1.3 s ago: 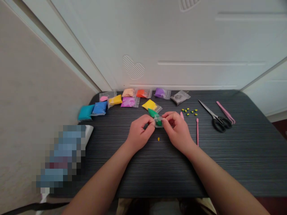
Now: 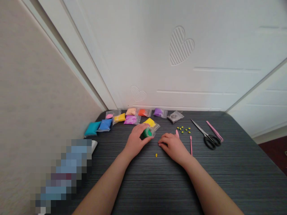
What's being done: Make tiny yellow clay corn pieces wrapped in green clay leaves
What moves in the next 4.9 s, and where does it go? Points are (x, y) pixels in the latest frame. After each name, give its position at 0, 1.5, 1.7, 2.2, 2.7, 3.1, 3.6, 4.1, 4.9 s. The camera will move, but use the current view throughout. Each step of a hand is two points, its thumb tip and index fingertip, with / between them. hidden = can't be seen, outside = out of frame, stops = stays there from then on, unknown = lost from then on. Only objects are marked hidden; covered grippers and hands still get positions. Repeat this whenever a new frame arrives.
zip bag of green clay: (148, 133) (143, 131) (142, 131) (140, 129) stops
left hand: (151, 137)/(150, 126) (136, 132)/(145, 125) (138, 130)/(144, 124) (137, 129)/(142, 125) (138, 129)/(142, 126) (138, 129)/(142, 126) (140, 130)/(145, 125) (149, 137)/(154, 134) (157, 143)/(158, 141)
right hand: (160, 144)/(159, 144) (163, 139)/(163, 138) (160, 140)/(159, 141) (159, 145)/(157, 143) (159, 153)/(156, 145) (159, 155)/(155, 145) (160, 147)/(159, 144) (159, 140)/(158, 140) (161, 143)/(161, 144)

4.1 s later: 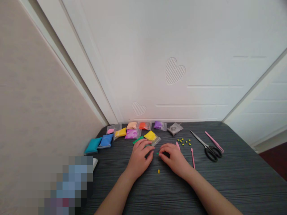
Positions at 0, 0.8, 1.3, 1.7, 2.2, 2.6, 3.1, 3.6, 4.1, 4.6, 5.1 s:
tiny green clay piece: (158, 154) (161, 157) (161, 156) (161, 156) (162, 155) (164, 157) (165, 159) (167, 154) (169, 150) (171, 149) hidden
left hand: (152, 152)/(156, 149) (159, 157)/(160, 155) (160, 158)/(161, 155) (159, 157)/(160, 155) (159, 156)/(160, 155) (157, 155)/(157, 154) (161, 159)/(154, 158) (159, 156)/(158, 155) (157, 155)/(160, 151) stops
right hand: (161, 154)/(160, 155) (163, 158)/(163, 158) (164, 157)/(163, 158) (163, 158)/(162, 155) (164, 156)/(163, 157) (167, 157)/(165, 156) (166, 159)/(165, 155) (166, 157)/(164, 158) (170, 149)/(169, 148) (172, 148)/(171, 144) (172, 149)/(172, 144)

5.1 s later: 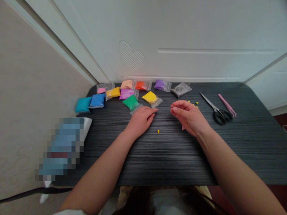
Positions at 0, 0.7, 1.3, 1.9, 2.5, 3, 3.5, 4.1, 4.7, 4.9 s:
tiny green clay piece: hidden hidden hidden hidden hidden (164, 118) (165, 116) (166, 116) (160, 114) (161, 115)
left hand: (154, 115)/(158, 111) (152, 110)/(153, 106) (156, 114)/(156, 111) (154, 113)/(157, 108) (154, 114)/(157, 107) (153, 112)/(156, 106) (154, 114)/(157, 107) (156, 115)/(155, 113) (158, 116)/(158, 99) (160, 117)/(158, 98)
right hand: (175, 109)/(175, 104) (173, 109)/(172, 107) (174, 108)/(171, 106) (173, 108)/(169, 107) (169, 113)/(169, 115) (165, 119)/(166, 119) (166, 119)/(165, 115) (166, 120)/(165, 114) (165, 117)/(161, 113) (165, 117)/(161, 116)

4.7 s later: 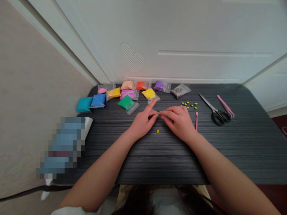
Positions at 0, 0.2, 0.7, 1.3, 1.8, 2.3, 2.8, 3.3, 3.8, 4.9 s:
zip bag of green clay: (127, 104) (127, 104) (130, 103) (130, 101) (154, 110) (156, 111) stops
tiny green clay piece: (159, 114) (160, 116) (165, 115) stops
left hand: (157, 116)/(157, 100) (159, 117)/(158, 99) (138, 110)/(136, 102) (134, 107)/(135, 106) (153, 117)/(156, 113) (153, 115)/(154, 113) (153, 115)/(154, 112) (154, 116)/(155, 113) (153, 116)/(155, 112) (154, 115)/(157, 114)
right hand: (164, 117)/(160, 113) (164, 118)/(161, 116) (167, 116)/(165, 115) (169, 113)/(169, 112) (163, 120)/(157, 117) (160, 120)/(154, 116) (161, 120)/(154, 115) (163, 116)/(158, 109) (164, 115)/(159, 112) (163, 115)/(159, 113)

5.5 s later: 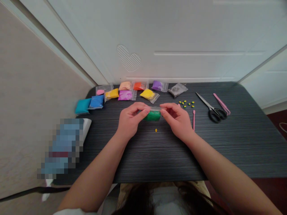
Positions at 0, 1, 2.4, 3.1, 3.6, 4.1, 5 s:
zip bag of green clay: (153, 115) (155, 119) (140, 106) stops
tiny green clay piece: hidden hidden (163, 117) (161, 119) (162, 117) (159, 117) (154, 119)
left hand: (149, 111)/(149, 110) (159, 121)/(157, 121) (142, 105)/(141, 109) (142, 110)/(143, 101) (143, 110)/(143, 101) (142, 109)/(142, 100) (141, 108)/(141, 99)
right hand: (162, 112)/(160, 108) (162, 113)/(161, 114) (173, 106)/(168, 104) (162, 118)/(164, 118) (164, 115)/(163, 116) (163, 116)/(160, 113) (159, 121)/(156, 117)

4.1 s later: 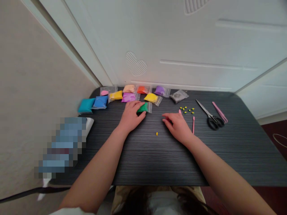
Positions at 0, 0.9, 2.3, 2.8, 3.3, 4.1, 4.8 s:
right hand: (165, 120)/(162, 117) (161, 125)/(158, 121) (168, 133)/(165, 126) (170, 132)/(166, 122) (168, 127)/(167, 125) (167, 125)/(167, 124) (168, 134)/(165, 122)

